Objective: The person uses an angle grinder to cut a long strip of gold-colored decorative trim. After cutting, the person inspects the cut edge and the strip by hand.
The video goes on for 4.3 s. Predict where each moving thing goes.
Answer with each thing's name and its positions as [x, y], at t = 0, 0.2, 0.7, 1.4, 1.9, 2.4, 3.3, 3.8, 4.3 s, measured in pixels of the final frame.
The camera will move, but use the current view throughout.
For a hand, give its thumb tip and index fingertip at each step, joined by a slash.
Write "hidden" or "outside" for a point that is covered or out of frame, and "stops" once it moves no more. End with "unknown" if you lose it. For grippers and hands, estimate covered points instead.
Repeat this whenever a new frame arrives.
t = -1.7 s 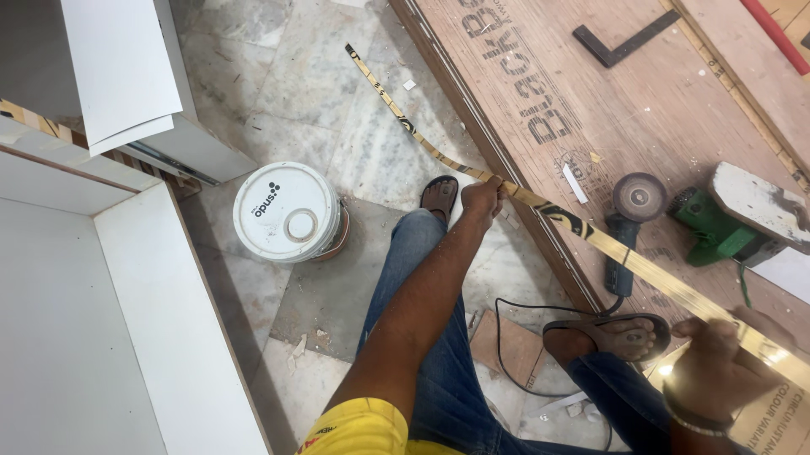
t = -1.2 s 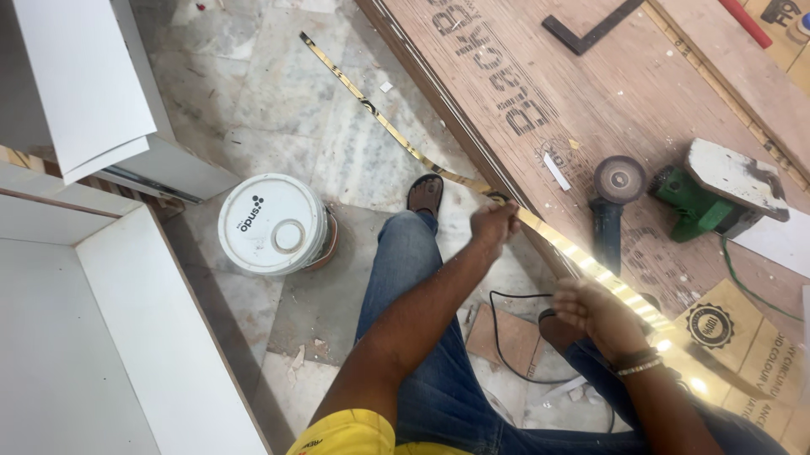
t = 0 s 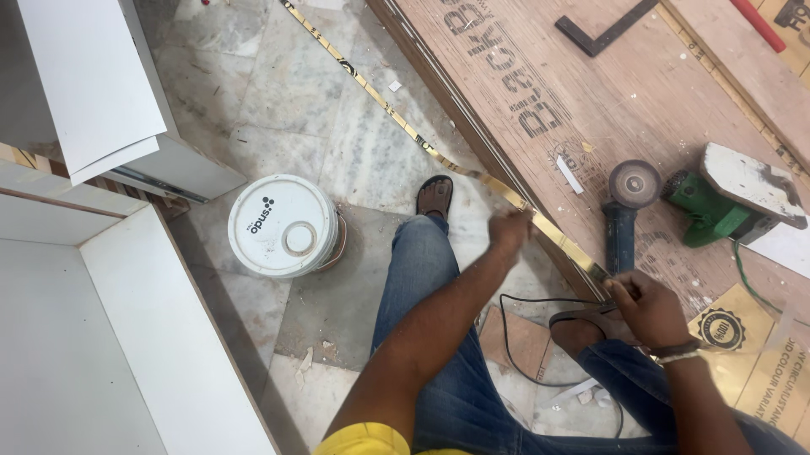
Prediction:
long gold trim strip: [471, 174] [467, 161] [460, 170] [459, 164] [466, 164] [455, 166] [453, 161] [445, 166] [447, 164]
left hand: [531, 208]/[529, 214] [486, 173]/[489, 176] [521, 199]/[524, 206] [512, 187]/[518, 194] [510, 194]/[510, 198] [497, 182]/[501, 185] [488, 180]/[490, 181] [457, 174]/[461, 176] [453, 179]/[455, 184]
right hand: [610, 286]/[615, 288] [625, 313]/[625, 318] [607, 288]/[611, 277] [609, 305]/[616, 290] [722, 346]/[730, 331] [697, 326]/[708, 314] [656, 325]/[669, 313] [644, 338]/[642, 329] [617, 339]/[615, 308]

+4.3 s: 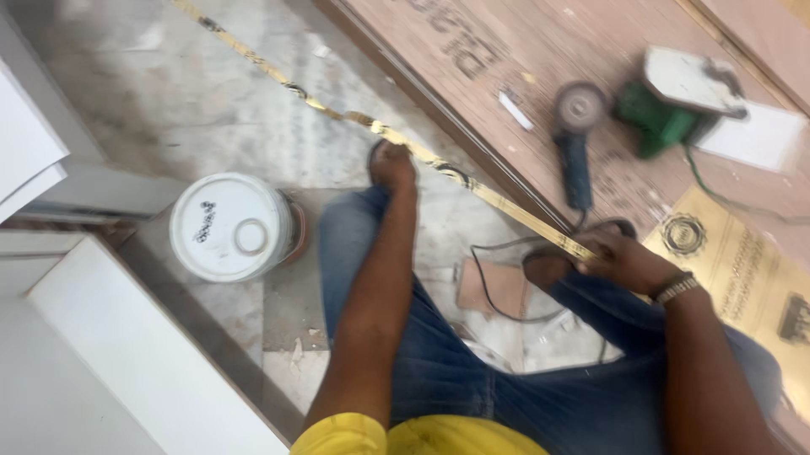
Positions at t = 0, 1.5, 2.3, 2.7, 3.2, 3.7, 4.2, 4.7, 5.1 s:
long gold trim strip: [386, 131] [364, 171] [406, 172] [472, 160] [478, 150] [475, 155] [468, 159] stops
left hand: [399, 144]/[403, 149] [331, 145]/[333, 142] [311, 121]/[327, 110] [435, 143]/[456, 158] [509, 167]/[494, 176] [510, 172]/[495, 172] [514, 177]/[499, 176] [515, 177]/[502, 178] [512, 171]/[499, 177]
right hand: [580, 270]/[575, 240] [640, 264]/[612, 246] [584, 254]/[548, 270] [565, 239]/[539, 248] [624, 253]/[592, 237] [614, 258]/[589, 246] stops

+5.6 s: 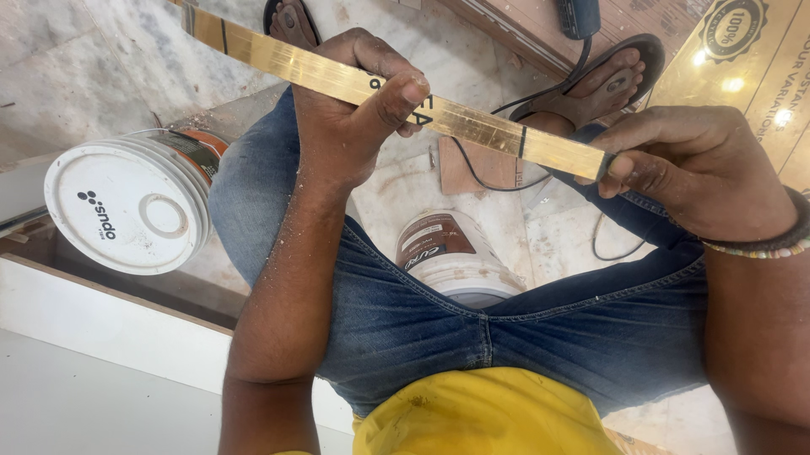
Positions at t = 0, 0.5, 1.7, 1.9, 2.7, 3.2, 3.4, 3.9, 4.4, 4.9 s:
left hand: [419, 85]/[403, 84] [418, 84]/[401, 82] [427, 102]/[405, 92] [431, 109]/[406, 92] [424, 100]/[406, 94] [420, 95]/[405, 93] [421, 92]/[405, 91] [422, 99]/[407, 96] [424, 103]/[408, 92] [426, 92]/[406, 87]
right hand: [619, 168]/[595, 151] [619, 173]/[595, 154] [619, 172]/[602, 152] [619, 172]/[603, 152] [621, 171]/[603, 162] [623, 171]/[604, 163] [626, 171]/[607, 163] [619, 173]/[600, 164] [622, 169]/[616, 152] [623, 164]/[613, 149]

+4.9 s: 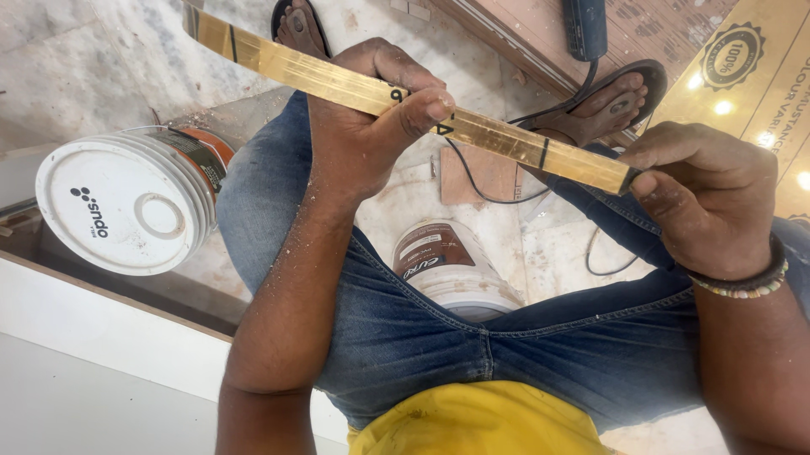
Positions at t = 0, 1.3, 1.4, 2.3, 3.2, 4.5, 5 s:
long gold trim strip: [348, 87] [311, 81] [316, 85] [296, 90] [300, 89] [308, 92] [302, 84]
left hand: [448, 101]/[426, 94] [452, 123]/[434, 124] [456, 127]/[437, 125] [462, 145]/[436, 135] [457, 143]/[431, 134] [453, 142]/[429, 136] [435, 107]/[430, 125]
right hand: [638, 180]/[627, 165] [652, 164]/[631, 156] [653, 164]/[632, 155] [648, 161]/[631, 152] [648, 161]/[631, 152] [653, 166]/[633, 156] [634, 156]/[609, 154]

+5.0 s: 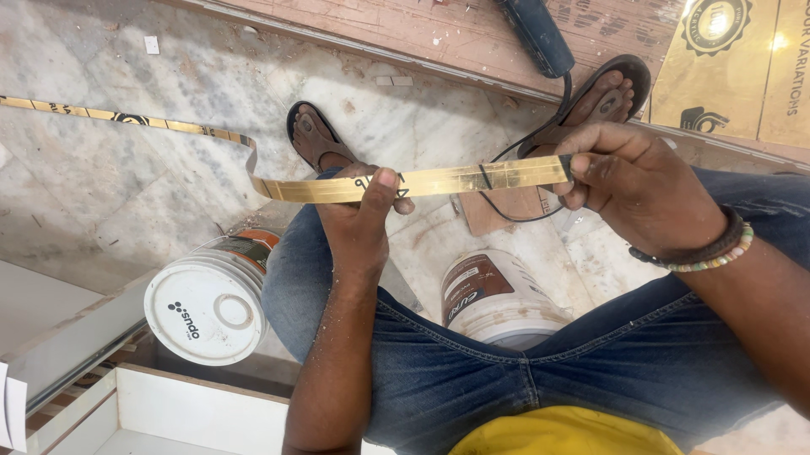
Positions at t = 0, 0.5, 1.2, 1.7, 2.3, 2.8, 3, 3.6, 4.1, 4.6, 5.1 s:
long gold trim strip: [278, 190] [275, 191] [260, 183] [304, 143] [285, 154] [273, 165] [287, 164] [297, 166] [296, 171] [294, 176] [300, 171]
left hand: [389, 172]/[393, 186] [392, 170]/[397, 191] [394, 171]/[395, 182] [420, 153]/[428, 161] [441, 148]/[442, 141] [427, 163]/[429, 158] [445, 164]/[455, 160] [450, 166]/[455, 161] [452, 169]/[457, 159] [453, 173]/[456, 162] [447, 170]/[457, 169]
right hand: [582, 163]/[560, 166] [575, 160]/[556, 164] [578, 161]/[570, 165] [631, 114]/[622, 128] [616, 135]/[600, 132] [591, 150]/[581, 139] [582, 153]/[575, 141] [576, 156]/[568, 140] [580, 154]/[572, 140] [580, 159]/[579, 122] [586, 151]/[567, 143]

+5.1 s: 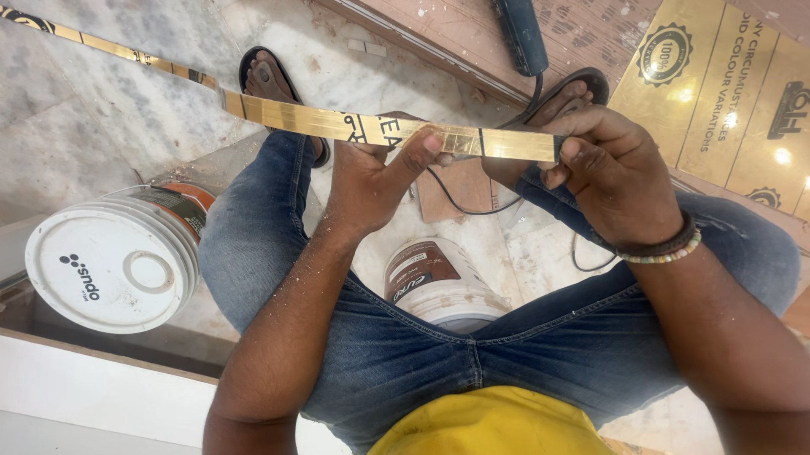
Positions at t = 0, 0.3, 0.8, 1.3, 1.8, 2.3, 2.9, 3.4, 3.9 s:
long gold trim strip: [268, 112] [268, 112] [286, 104] [286, 99] [273, 96] [261, 103] [263, 102] [283, 96] [284, 98]
left hand: [438, 140]/[442, 142] [439, 141]/[443, 142] [445, 156]/[448, 160] [461, 169]/[462, 163] [461, 167]/[462, 155] [461, 172]/[454, 164] [453, 163]/[446, 164] stops
right hand: [571, 143]/[554, 133] [576, 141]/[562, 142] [596, 164]/[561, 156] [600, 173]/[570, 173] [594, 173]/[568, 171] [584, 180]/[562, 179] [579, 178]/[559, 178] [585, 178]/[557, 175] [588, 182]/[560, 174]

